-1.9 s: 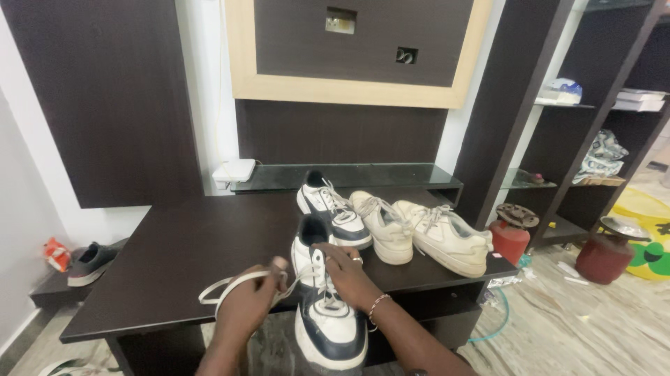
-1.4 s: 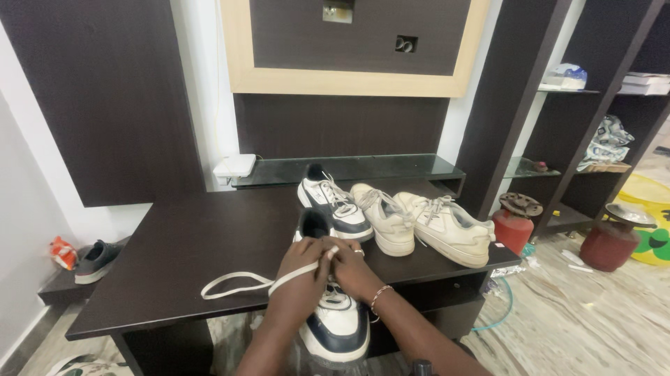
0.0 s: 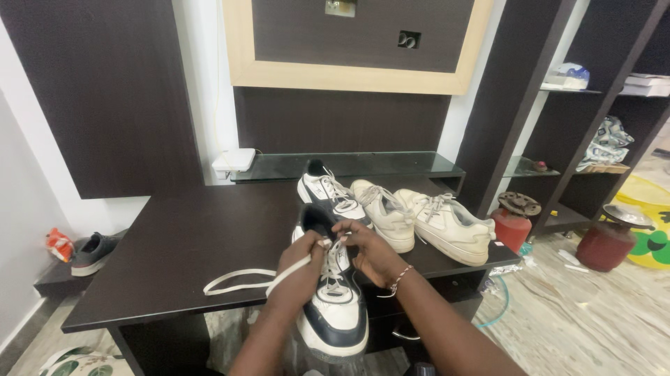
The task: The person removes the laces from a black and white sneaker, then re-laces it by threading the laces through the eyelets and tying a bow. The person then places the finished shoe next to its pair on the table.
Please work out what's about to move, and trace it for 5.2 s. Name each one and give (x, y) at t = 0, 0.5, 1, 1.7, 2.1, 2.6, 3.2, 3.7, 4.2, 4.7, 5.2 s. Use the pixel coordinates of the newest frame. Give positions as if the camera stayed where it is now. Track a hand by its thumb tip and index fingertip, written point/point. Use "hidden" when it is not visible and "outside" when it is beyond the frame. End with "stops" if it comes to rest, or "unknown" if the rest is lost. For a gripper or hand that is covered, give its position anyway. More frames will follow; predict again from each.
black and white sneaker: (331, 284) (328, 286) (325, 289) (323, 285) (320, 283) (317, 282) stops
white shoelace: (301, 262) (301, 265) (300, 265) (291, 252) (286, 254) (272, 264) (272, 273) (299, 266) (311, 256) stops
left hand: (322, 242)/(323, 242) (324, 246)/(320, 248) (323, 255)/(323, 243) (322, 254)/(317, 250) (313, 243)/(308, 245) (266, 241)/(273, 256) (260, 254)/(270, 244) (302, 252)/(297, 263) (314, 246)/(314, 247) (312, 246)/(312, 248) (316, 253)/(317, 249)
right hand: (344, 240)/(335, 231) (335, 253)/(326, 242) (316, 260)/(318, 232) (323, 261)/(310, 247) (316, 271)/(319, 263) (328, 258)/(303, 223) (320, 256)/(313, 235) (321, 258)/(307, 236) (321, 259)/(311, 234) (326, 263)/(317, 232) (326, 260)/(318, 236)

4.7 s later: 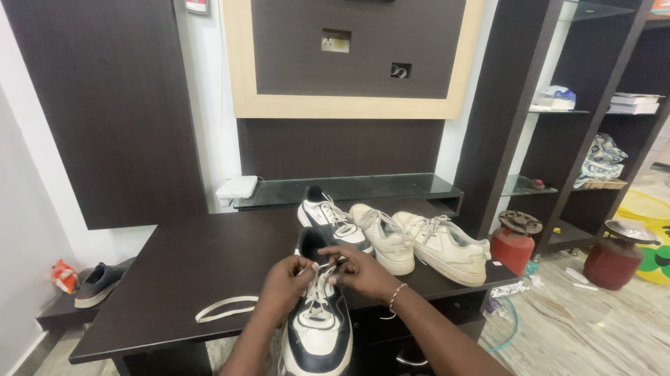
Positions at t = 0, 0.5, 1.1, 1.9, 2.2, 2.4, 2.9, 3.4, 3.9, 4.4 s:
white shoelace: (316, 278) (318, 281) (317, 282) (322, 287) (324, 289) (323, 284) stops
left hand: (316, 269)/(316, 271) (320, 276)/(321, 272) (316, 273)/(317, 272) (321, 283)/(322, 277) (323, 280)/(314, 281) (322, 274)/(314, 277) (325, 283)/(318, 276) (324, 290)/(316, 278) stops
right hand: (330, 285)/(320, 255) (330, 282)/(322, 259) (331, 278)/(329, 263) (334, 273)/(338, 262) (330, 274)/(332, 261) (329, 280)/(336, 260) (328, 280)/(330, 277) (353, 262)/(355, 258) (339, 274)/(336, 271) (331, 282)/(333, 269)

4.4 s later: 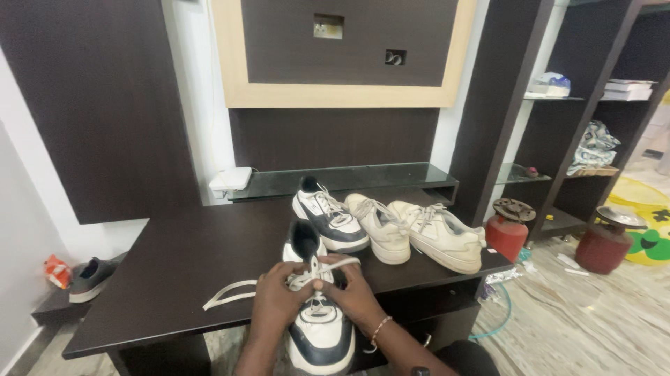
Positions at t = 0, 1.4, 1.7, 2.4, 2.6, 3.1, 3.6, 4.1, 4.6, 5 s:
white shoelace: (316, 274) (316, 272) (327, 271) (318, 270) (316, 275) (320, 270) (323, 271) (337, 273) (332, 272) (320, 271)
left hand: (317, 283)/(305, 266) (319, 283)/(306, 268) (319, 283)/(307, 270) (299, 278)/(301, 268) (296, 273)/(296, 272) (279, 267)/(277, 271) (281, 274)/(280, 277) (314, 288)/(303, 252) (315, 284)/(305, 249) (321, 279)/(306, 253)
right hand: (327, 274)/(328, 261) (330, 271)/(330, 268) (400, 247)/(396, 245) (340, 264)/(340, 262) (319, 276)/(330, 269) (391, 255)/(383, 263) (416, 261)/(409, 259) (459, 263)/(459, 258) (360, 282)/(348, 283) (327, 271)/(325, 254)

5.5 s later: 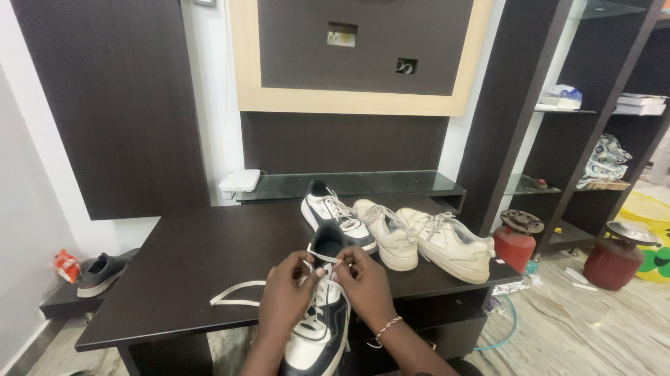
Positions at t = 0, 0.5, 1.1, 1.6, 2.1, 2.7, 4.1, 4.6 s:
white shoelace: (325, 272) (319, 275) (316, 281) (318, 281) (316, 284) (315, 283) (316, 281) (308, 276)
left hand: (325, 271)/(310, 261) (306, 275)/(306, 275) (307, 275)/(310, 279) (309, 278)/(312, 279) (312, 280)/(307, 279) (305, 281)/(307, 282) (305, 281)/(307, 275) (288, 274)/(279, 265)
right hand: (336, 264)/(335, 260) (321, 266)/(325, 263) (318, 281)/(317, 275) (317, 283)/(320, 278) (316, 282)/(317, 277) (316, 282)/(314, 277) (316, 280)/(312, 262) (308, 280)/(308, 261)

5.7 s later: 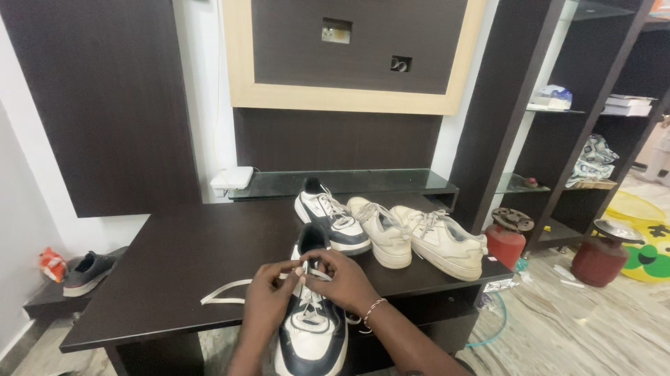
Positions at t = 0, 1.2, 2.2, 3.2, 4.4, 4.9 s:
white shoelace: (307, 276) (310, 274) (307, 276) (304, 279) (307, 271) (307, 260)
left hand: (299, 273)/(298, 262) (307, 268)/(303, 267) (302, 271)/(296, 267) (284, 294)/(288, 282) (304, 250)/(310, 252) (295, 252)/(299, 253)
right hand: (301, 281)/(303, 260) (306, 284)/(306, 258) (305, 287)/(305, 261) (317, 282)/(312, 260) (320, 269)/(306, 268) (311, 267)/(309, 270)

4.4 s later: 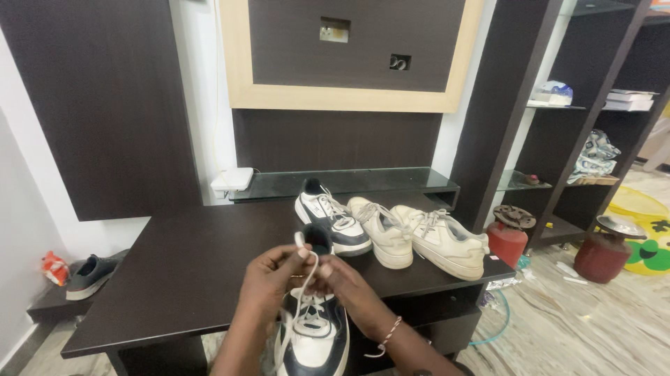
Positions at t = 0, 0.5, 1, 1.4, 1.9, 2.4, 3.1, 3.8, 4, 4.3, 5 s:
white shoelace: (308, 274) (307, 263) (293, 268) (313, 270) (315, 276) (316, 278) (322, 271) (323, 265) (320, 276) stops
left hand: (304, 252)/(310, 255) (295, 255)/(300, 256) (235, 254)/(242, 263) (295, 268)/(293, 251) (303, 286)/(297, 282) (308, 289)/(303, 288) (313, 269)/(310, 264) (312, 263)/(306, 257) (313, 268)/(318, 259) (318, 267)/(316, 265) (319, 266)/(322, 259)
right hand: (320, 271)/(307, 271) (312, 270)/(310, 272) (325, 262)/(322, 247) (324, 263)/(317, 259) (326, 263)/(311, 259) (327, 274)/(308, 254) (317, 279)/(320, 258) (321, 280)/(324, 260) stops

